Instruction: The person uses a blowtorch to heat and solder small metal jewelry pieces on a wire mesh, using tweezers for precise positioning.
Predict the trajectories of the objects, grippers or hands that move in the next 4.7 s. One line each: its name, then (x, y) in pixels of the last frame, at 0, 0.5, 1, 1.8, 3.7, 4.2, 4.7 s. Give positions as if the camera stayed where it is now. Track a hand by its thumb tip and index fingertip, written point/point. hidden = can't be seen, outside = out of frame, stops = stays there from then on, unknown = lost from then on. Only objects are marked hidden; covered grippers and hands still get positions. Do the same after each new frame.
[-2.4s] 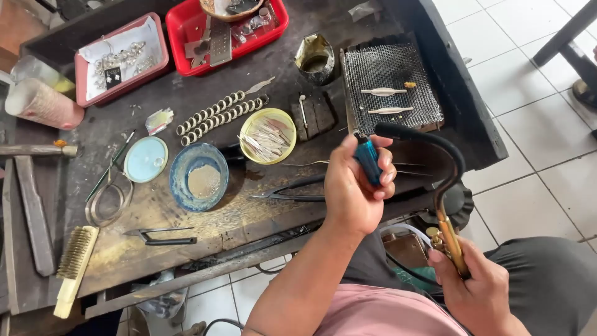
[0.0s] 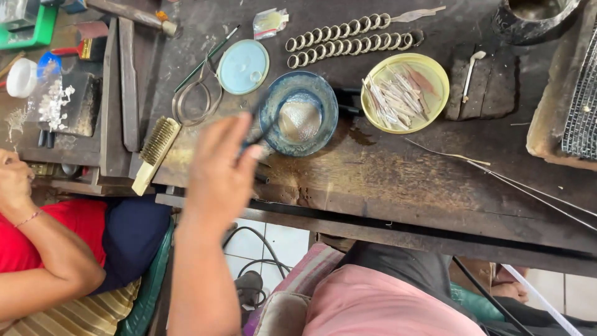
black-handled metal snips: (256, 131) (131, 89) (198, 125) (301, 109) stops
long steel tweezers: (536, 194) (536, 194) (536, 194) (536, 194) (434, 198) (561, 239) (577, 239)
left hand: (257, 148)/(246, 114) (139, 110)/(119, 93) (205, 134)/(194, 131) (562, 210)/(568, 191) (531, 196)/(539, 179) outside outside

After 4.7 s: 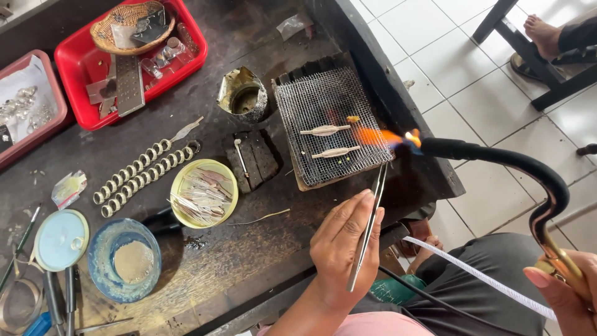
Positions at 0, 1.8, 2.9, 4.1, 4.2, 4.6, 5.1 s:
blowtorch with curved black neck and brass handle: (558, 194) (533, 127) (540, 196) (531, 203) stops
long steel tweezers: (368, 227) (288, 253) (338, 226) stops
left hand: (382, 212)/(374, 199) (295, 235)/(284, 220) (335, 209)/(330, 198) stops
right hand: (530, 275)/(543, 267) (553, 276)/(558, 261) (516, 276)/(535, 285) (505, 270)/(537, 288) (501, 268)/(537, 289) (502, 269)/(529, 291) (501, 268)/(531, 290)

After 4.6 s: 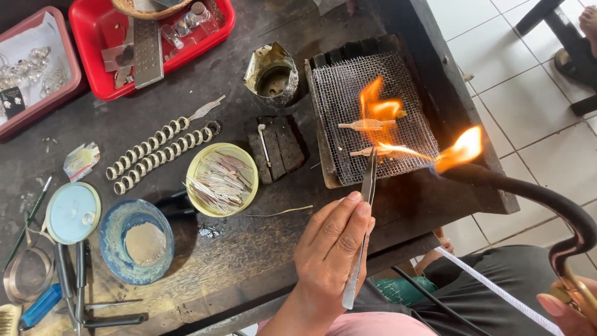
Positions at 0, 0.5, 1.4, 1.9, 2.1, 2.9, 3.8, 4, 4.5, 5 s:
blowtorch with curved black neck and brass handle: (583, 226) (585, 226) (566, 221) (563, 212) (562, 212) (544, 212) (541, 215) (569, 209) (564, 212) (565, 213)
long steel tweezers: (362, 229) (365, 229) (361, 236) (360, 238) (360, 237) (354, 236) (353, 238) (356, 237) (363, 233) (365, 232)
left hand: (371, 220)/(369, 209) (375, 222)/(372, 208) (372, 227)/(369, 216) (370, 228)/(367, 217) (370, 226)/(367, 216) (364, 226)/(361, 215) (364, 227)/(359, 217) (367, 226)/(362, 216) (374, 223)/(371, 212) (373, 223)/(372, 212)
right hand: (540, 294)/(569, 321) (541, 294)/(573, 322) (544, 303)/(559, 288) (538, 298)/(552, 287) (538, 297)/(550, 289) (525, 294)/(538, 280) (521, 296)/(534, 282) (535, 295)/(552, 282) stops

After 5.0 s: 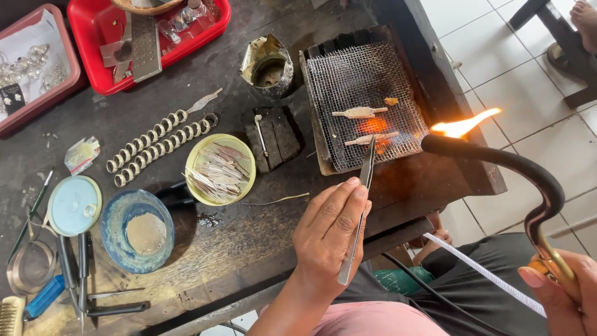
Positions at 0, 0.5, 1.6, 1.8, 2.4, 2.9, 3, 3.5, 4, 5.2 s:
blowtorch with curved black neck and brass handle: (553, 194) (553, 200) (546, 197) (552, 197) (546, 196) (548, 197) (549, 197) (535, 196) (524, 194) (556, 190)
right hand: (524, 275)/(537, 262) (522, 276)/(536, 261) (520, 275)/(534, 263) (521, 273)/(535, 261) (518, 273)/(532, 260) (518, 272)/(531, 258) (517, 273)/(530, 259) (512, 272)/(525, 259) (506, 270)/(517, 259) (523, 272)/(537, 263)

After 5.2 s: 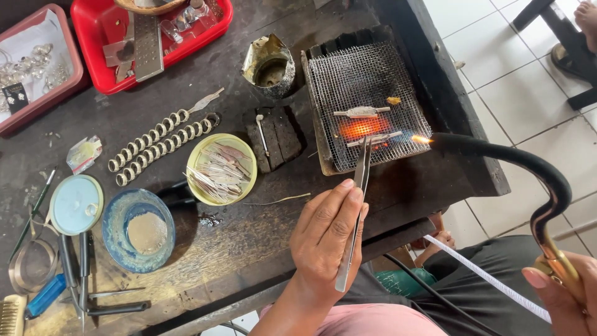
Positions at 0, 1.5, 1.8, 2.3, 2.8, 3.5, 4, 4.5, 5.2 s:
blowtorch with curved black neck and brass handle: (560, 191) (514, 197) (516, 196) (522, 197) (550, 193) hidden hidden (501, 127) (557, 196)
long steel tweezers: (355, 215) (350, 217) (350, 216) (351, 217) (360, 215) (248, 254) (202, 277) (216, 211) (259, 215)
thin solder wire strip: (278, 201) (278, 201) (278, 201) (278, 201) (278, 201) (278, 201) (278, 201) (278, 201) (307, 139)
left hand: (364, 205)/(361, 193) (359, 208)/(354, 196) (358, 208)/(355, 197) (359, 207)/(356, 198) (369, 207)/(366, 196) (258, 256)/(247, 244) (219, 275)/(210, 262) (228, 215)/(231, 215) (260, 219)/(258, 211)
right hand: (525, 274)/(539, 265) (499, 271)/(514, 257) (497, 269)/(515, 255) (503, 271)/(518, 258) (521, 276)/(534, 264) unknown

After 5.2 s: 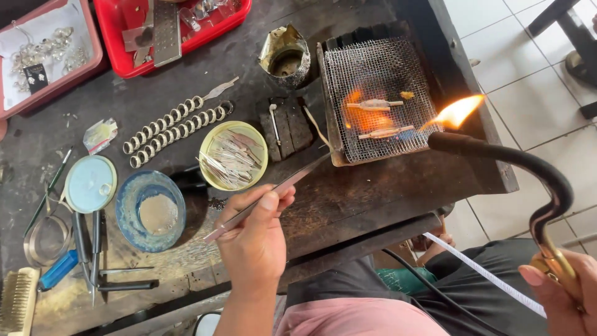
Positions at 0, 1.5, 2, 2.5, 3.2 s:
blowtorch with curved black neck and brass handle: (562, 194) hidden hidden (581, 149) (586, 189)
long steel tweezers: (269, 196) (197, 107) (254, 86) (203, 126) (284, 182)
thin solder wire strip: (317, 128) (245, 43) (296, 48) (270, 51) (326, 130)
left hand: (270, 200)/(268, 192) (208, 96)/(216, 97) (269, 76)/(268, 76) (217, 117)/(221, 115) (287, 182)/(288, 177)

